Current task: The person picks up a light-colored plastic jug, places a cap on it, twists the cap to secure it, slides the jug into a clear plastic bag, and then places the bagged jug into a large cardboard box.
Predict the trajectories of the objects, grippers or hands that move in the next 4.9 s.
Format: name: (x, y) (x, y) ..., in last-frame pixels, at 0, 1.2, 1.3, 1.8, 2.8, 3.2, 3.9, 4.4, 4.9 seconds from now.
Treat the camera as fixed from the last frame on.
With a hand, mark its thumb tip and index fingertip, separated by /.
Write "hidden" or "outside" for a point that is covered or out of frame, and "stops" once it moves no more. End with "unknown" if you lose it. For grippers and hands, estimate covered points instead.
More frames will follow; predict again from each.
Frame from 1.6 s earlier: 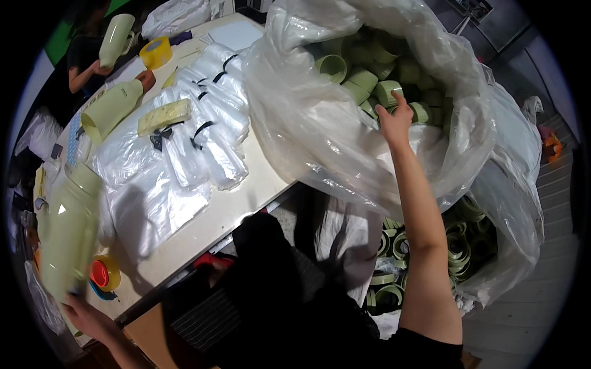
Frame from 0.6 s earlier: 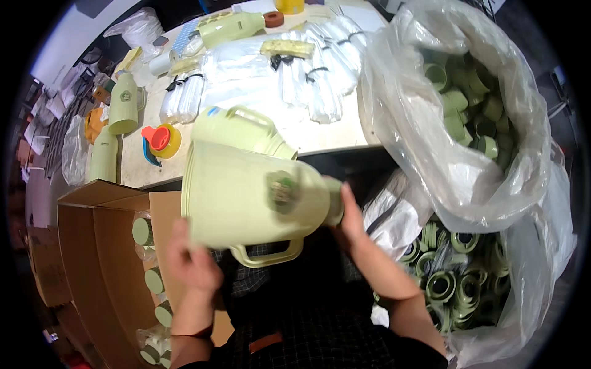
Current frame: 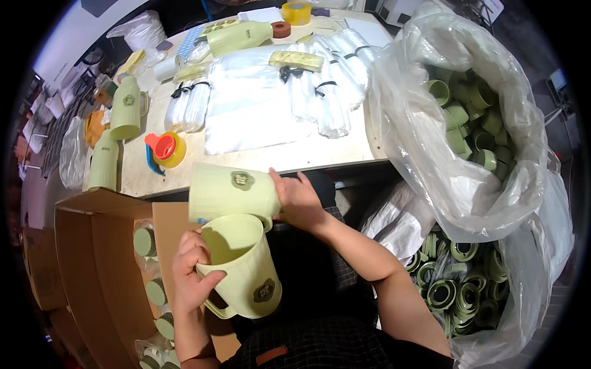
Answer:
light green plastic jug: (242, 266) (298, 244) (297, 245) (298, 250) (304, 265) (318, 256) (316, 262) stops
light green plastic jug: (235, 192) (355, 91) stops
green ring lid with black center: hidden (464, 248) (462, 249) (354, 235) (331, 250) (341, 232) (356, 235) (358, 238) (349, 237)
left hand: (232, 276)/(200, 267) (266, 252)/(262, 233) (265, 252)/(261, 233) (260, 265)/(258, 245) (291, 280)/(278, 246) (296, 275)/(284, 247) (292, 273)/(283, 245) (289, 272)/(281, 247) (273, 277)/(283, 246)
right hand: (274, 209)/(276, 172) (453, 249)/(463, 248) (447, 251)/(457, 248) (347, 253)/(359, 232) (330, 275)/(326, 238) (369, 229)/(351, 200) (415, 264)/(418, 261) (419, 277)/(420, 281) (413, 281)/(415, 282)

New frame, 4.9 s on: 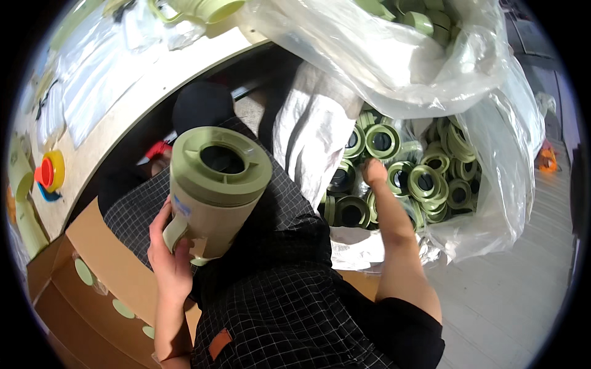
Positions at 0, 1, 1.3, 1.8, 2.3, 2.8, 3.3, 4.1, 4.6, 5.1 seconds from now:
light green plastic jug: (212, 203) (214, 207) (214, 207) (214, 207) (214, 207) (214, 207) (180, 201) (187, 338) (158, 352) (158, 352)
green ribbed cup cap: (200, 260) (186, 252) (186, 252) (186, 252) (186, 252) (186, 252) (192, 263) (179, 340) (154, 354) (154, 354)
green ring lid with black center: (222, 162) (224, 172) (224, 172) (224, 172) (224, 172) (224, 172) (156, 164) hidden hidden hidden
clear plastic bag: (366, 180) (115, 119) (113, 131) (132, 75) (120, 115) (164, 110) (175, 148) (187, 338) (158, 352) (158, 352)
left hand: (179, 245)/(168, 206) (107, 124)/(101, 118) (64, 136)/(75, 124) (91, 173)/(97, 160) (124, 120)/(125, 109) (117, 162)/(112, 142) (171, 250)/(133, 238) (188, 338)/(188, 331) (63, 226)/(46, 232) (33, 148)/(33, 152)
right hand: (362, 167)/(366, 167) (94, 58)/(110, 59) (127, 132)/(129, 103) (164, 38)/(150, 53) (148, 108)/(156, 95) (235, 48)/(241, 48) (225, 220)/(211, 200) (177, 236)/(164, 233) (143, 195)/(134, 188) (136, 166)/(128, 158)

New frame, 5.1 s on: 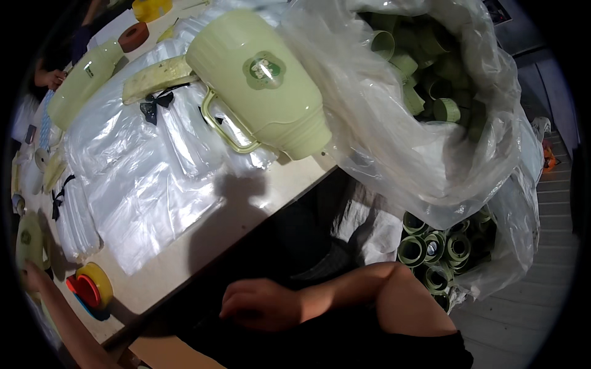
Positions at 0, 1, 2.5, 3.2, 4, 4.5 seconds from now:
light green plastic jug: (30, 247) outside (304, 327) (306, 345) (302, 334) (285, 320)
green ribbed cup cap: hidden (353, 355) (296, 362) hidden hidden (289, 357)
green ring lid with black center: hidden hidden (382, 213) (327, 328) (318, 327) (324, 303)
left hand: (47, 237)/(47, 239) (210, 355)/(214, 351) (277, 353)/(265, 339) (284, 355)/(277, 341) (297, 355)/(274, 344) (265, 358)/(249, 342)
right hand: (241, 319)/(231, 315) (354, 347)/(332, 326) (378, 222)/(387, 208) (350, 347)/(324, 327) (343, 325)/(321, 303) (364, 234)/(365, 229)

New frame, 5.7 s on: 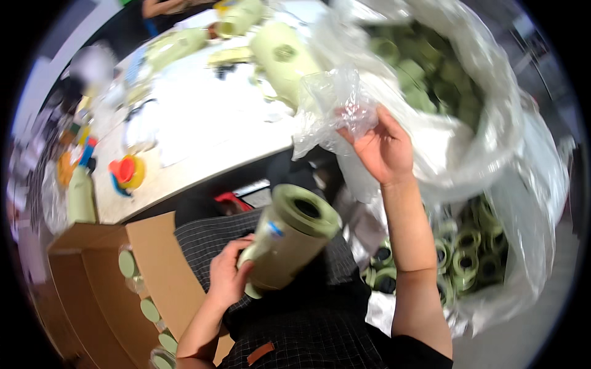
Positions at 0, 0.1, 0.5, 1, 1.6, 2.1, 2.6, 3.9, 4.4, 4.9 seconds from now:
light green plastic jug: (286, 244) (282, 245) (273, 244) (273, 244) (215, 240) (162, 330) (154, 335) stops
light green plastic jug: (80, 196) (80, 196) (80, 196) (80, 196) (80, 196) (80, 196) (80, 196) (159, 154) (233, 187) (254, 235)
green ribbed cup cap: (253, 290) (247, 287) (241, 285) (241, 285) (248, 286) (149, 335) stops
green ribbed cup cap: hidden hidden hidden hidden hidden hidden hidden (420, 104) (317, 168) (281, 278)
green ring lid with black center: (307, 209) (306, 213) (291, 210) (291, 210) (160, 222) hidden hidden hidden hidden hidden
clear plastic bag: (332, 113) (283, 110) (237, 149) (280, 159) (200, 223) (163, 328) (154, 335) stops
left hand: (251, 259)/(249, 246) (242, 247)/(244, 237) (191, 154)/(186, 140) (232, 188)/(227, 177) (214, 292)/(199, 282) (172, 340)/(177, 340) (62, 243)/(49, 237) (107, 202)/(118, 187) (170, 246)/(168, 217) (148, 190)/(174, 208)
right hand: (382, 109)/(359, 101) (333, 99)/(307, 92) (266, 126)/(253, 125) (320, 134)/(324, 135) (254, 295)/(237, 267) (221, 300)/(203, 288) (227, 234)/(222, 230) (417, 99)/(434, 102) (326, 170)/(316, 139) (335, 253)/(330, 238)

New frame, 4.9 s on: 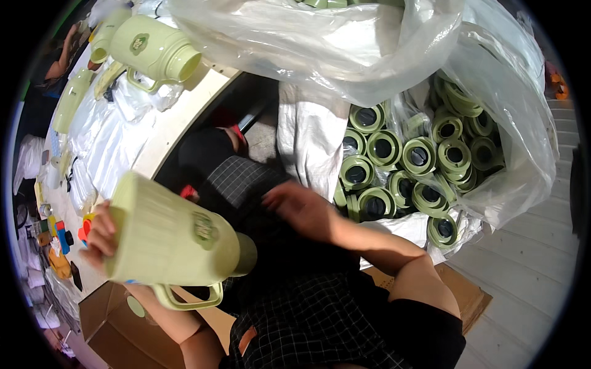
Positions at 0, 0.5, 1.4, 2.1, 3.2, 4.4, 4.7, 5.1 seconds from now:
light green plastic jug: (174, 235) (198, 217) (236, 221) (239, 210) (239, 222) stops
green ribbed cup cap: (242, 255) (240, 262) hidden hidden (238, 272) (220, 270) stops
green ring lid with black center: (356, 173) (358, 174) (220, 201) (222, 185) (235, 186) (246, 187) stops
clear plastic bag: hidden hidden hidden hidden (362, 136) (114, 178) (116, 207) (130, 182)
left hand: (91, 244)/(116, 244) (199, 250)/(169, 234) (212, 254)/(200, 236) (223, 249)/(201, 232) (220, 255)/(201, 227) (119, 201)/(116, 190) (122, 203)/(117, 195) (126, 226)/(116, 211)
right hand: (288, 203)/(276, 190) (354, 186)/(360, 168) (239, 243)/(214, 206) (180, 144)/(171, 136) (371, 123)/(376, 134) (137, 142)/(139, 132) (139, 178)/(141, 175) (179, 102)/(185, 97)

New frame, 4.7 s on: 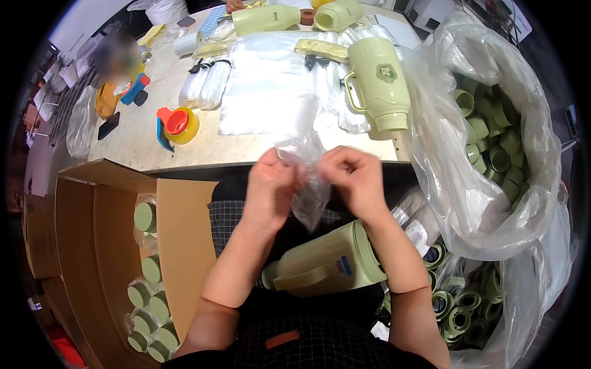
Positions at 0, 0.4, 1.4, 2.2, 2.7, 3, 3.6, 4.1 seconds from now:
light green plastic jug: (379, 81) (379, 81) (379, 81) (346, 110) (302, 190) (284, 174) (290, 211) (297, 210)
light green plastic jug: (323, 263) (323, 263) (111, 238) (134, 259) stops
green ribbed cup cap: (271, 276) (271, 276) (132, 267) (129, 256) stops
green ribbed cup cap: hidden hidden hidden hidden hidden (466, 106) (363, 207) (373, 232)
green ring lid with black center: (371, 251) (371, 251) (95, 217) hidden hidden hidden hidden hidden
clear plastic bag: (305, 171) (339, 173) (107, 239) (134, 257) stops
left hand: (291, 165)/(288, 152) (285, 188)/(286, 167) (135, 274)/(136, 269) (195, 228)/(179, 209) (265, 219)/(266, 209) (247, 203)/(243, 189) (242, 218)/(249, 210) (233, 231)/(232, 217)
right hand: (322, 166)/(325, 166) (388, 153)/(395, 156) (219, 321)/(182, 292) (375, 170)/(384, 145) (462, 97)/(475, 92) (464, 100)/(470, 104) (390, 202)/(374, 171) (374, 238)/(380, 205)

